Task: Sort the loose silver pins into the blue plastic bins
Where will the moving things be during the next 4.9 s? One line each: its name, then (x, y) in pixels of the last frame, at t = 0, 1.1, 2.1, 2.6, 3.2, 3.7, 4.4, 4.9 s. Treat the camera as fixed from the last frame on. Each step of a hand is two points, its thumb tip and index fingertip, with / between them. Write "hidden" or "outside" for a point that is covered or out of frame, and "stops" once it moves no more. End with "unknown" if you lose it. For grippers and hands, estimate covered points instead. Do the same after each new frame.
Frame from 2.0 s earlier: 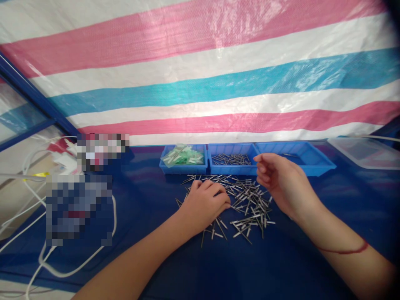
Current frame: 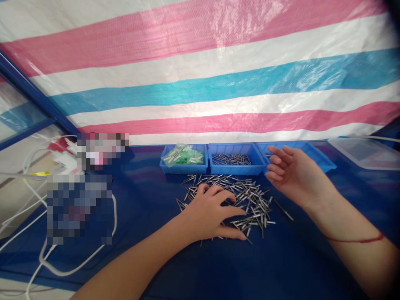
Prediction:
pile of silver pins: (242, 198) (242, 198) (242, 198) (242, 198) (242, 198) (242, 198) (230, 196) (223, 196)
left hand: (247, 243)/(244, 216) (227, 198)/(224, 199) (231, 192)/(231, 191) (225, 184)/(222, 185) (231, 192)/(230, 183) (229, 254)/(225, 203) (224, 229)/(223, 198) (232, 216)/(225, 187)
right hand: (280, 148)/(271, 150) (247, 164)/(243, 172) (229, 186)/(226, 187) (228, 185)/(224, 187) (281, 148)/(271, 154) (266, 203)/(262, 178) (244, 239)/(244, 198) (225, 215)/(218, 189)

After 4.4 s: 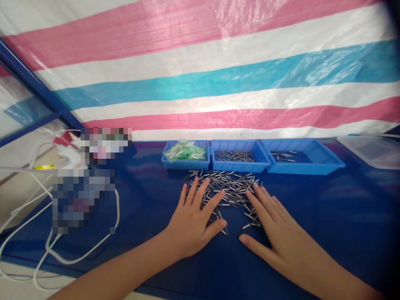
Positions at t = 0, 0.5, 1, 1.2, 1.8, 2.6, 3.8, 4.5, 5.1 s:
pile of silver pins: (231, 192) (224, 191) (220, 186) (221, 189) (240, 193) stops
left hand: (224, 225)/(224, 194) (233, 212)/(227, 182) (236, 219)/(229, 178) (241, 216)/(230, 172) (238, 170)/(234, 160) (231, 173)/(233, 171) (235, 175)/(236, 175) (227, 193)/(226, 194) (227, 175)/(228, 180)
right hand: (244, 235)/(246, 194) (226, 211)/(219, 185) (223, 193)/(219, 192) (222, 189)/(221, 190) (240, 171)/(233, 167) (236, 173)/(230, 179) (246, 172)/(248, 171) (261, 159)/(257, 150) (236, 176)/(233, 172)

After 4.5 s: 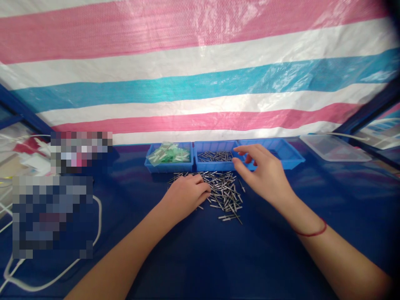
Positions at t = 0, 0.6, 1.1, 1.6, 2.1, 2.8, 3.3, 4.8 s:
left hand: (209, 194)/(208, 195) (208, 177)/(209, 181) (213, 179)/(217, 177) (210, 175)/(210, 170) (242, 246)/(240, 210) (222, 207)/(221, 205) (220, 206)/(219, 205) (217, 183)/(217, 183)
right hand: (237, 160)/(233, 152) (215, 177)/(213, 174) (218, 176)/(216, 176) (216, 175)/(214, 180) (266, 139)/(263, 146) (230, 159)/(232, 171) (223, 165)/(228, 176) (214, 179)/(213, 179)

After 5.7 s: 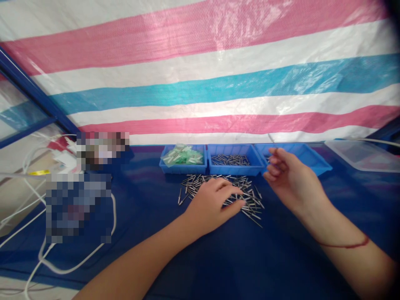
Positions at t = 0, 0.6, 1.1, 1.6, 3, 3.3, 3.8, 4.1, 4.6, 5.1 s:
left hand: (245, 204)/(244, 195) (242, 211)/(238, 211) (228, 184)/(231, 187) (233, 187)/(233, 185) (236, 206)/(234, 204) (236, 202)/(231, 201) (231, 184)/(231, 185) (231, 183)/(231, 183) (232, 184)/(233, 183) (229, 181)/(228, 176)
right hand: (275, 151)/(270, 152) (272, 155)/(267, 156) (233, 181)/(230, 180) (233, 181)/(231, 180) (272, 154)/(267, 153) (262, 157)/(255, 159) (232, 182)/(231, 183) (232, 181)/(231, 184) (231, 182)/(232, 184) (233, 179)/(231, 181)

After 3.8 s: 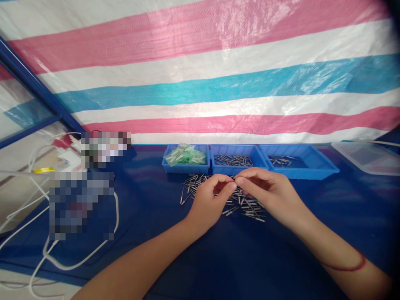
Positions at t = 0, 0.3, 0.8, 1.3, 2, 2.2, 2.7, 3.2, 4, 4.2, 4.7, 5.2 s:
left hand: (235, 185)/(235, 186) (235, 183)/(235, 184) (236, 185)/(237, 184) (233, 182)/(232, 177) (242, 209)/(242, 207) (242, 213)/(243, 213) (246, 212)/(242, 211) (231, 184)/(233, 185) (229, 176)/(229, 176) (227, 176)/(230, 174) (228, 178)/(231, 176) (243, 206)/(239, 194)
right hand: (236, 183)/(236, 184) (236, 182)/(236, 185) (236, 183)/(236, 185) (238, 180)/(235, 182) (284, 154)/(281, 155) (280, 155)/(277, 156) (272, 158)/(268, 161) (237, 182)/(235, 182) (231, 182)/(226, 185) (230, 184)/(226, 186) (239, 180)/(240, 178) (301, 150)/(300, 147)

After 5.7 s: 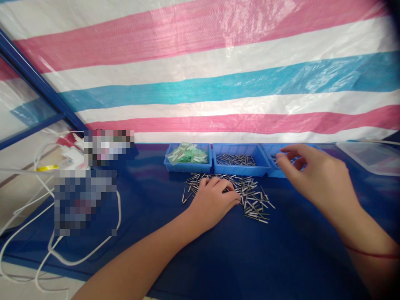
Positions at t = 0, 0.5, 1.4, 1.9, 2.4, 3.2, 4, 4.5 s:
silver pin: hidden hidden hidden hidden hidden (235, 181) (235, 181) (232, 173)
left hand: (241, 202)/(238, 202) (240, 186)/(237, 185) (240, 188)/(241, 186) (236, 182)/(233, 173) (247, 211)/(242, 201) (235, 186)/(235, 187) (240, 186)/(240, 186) (233, 181)/(229, 173)
right hand: (280, 158)/(282, 153) (239, 183)/(234, 179) (240, 184)/(238, 183) (242, 179)/(238, 180) (307, 146)/(296, 145) (246, 176)/(243, 173) (239, 184)/(235, 181) (240, 181)/(235, 182)

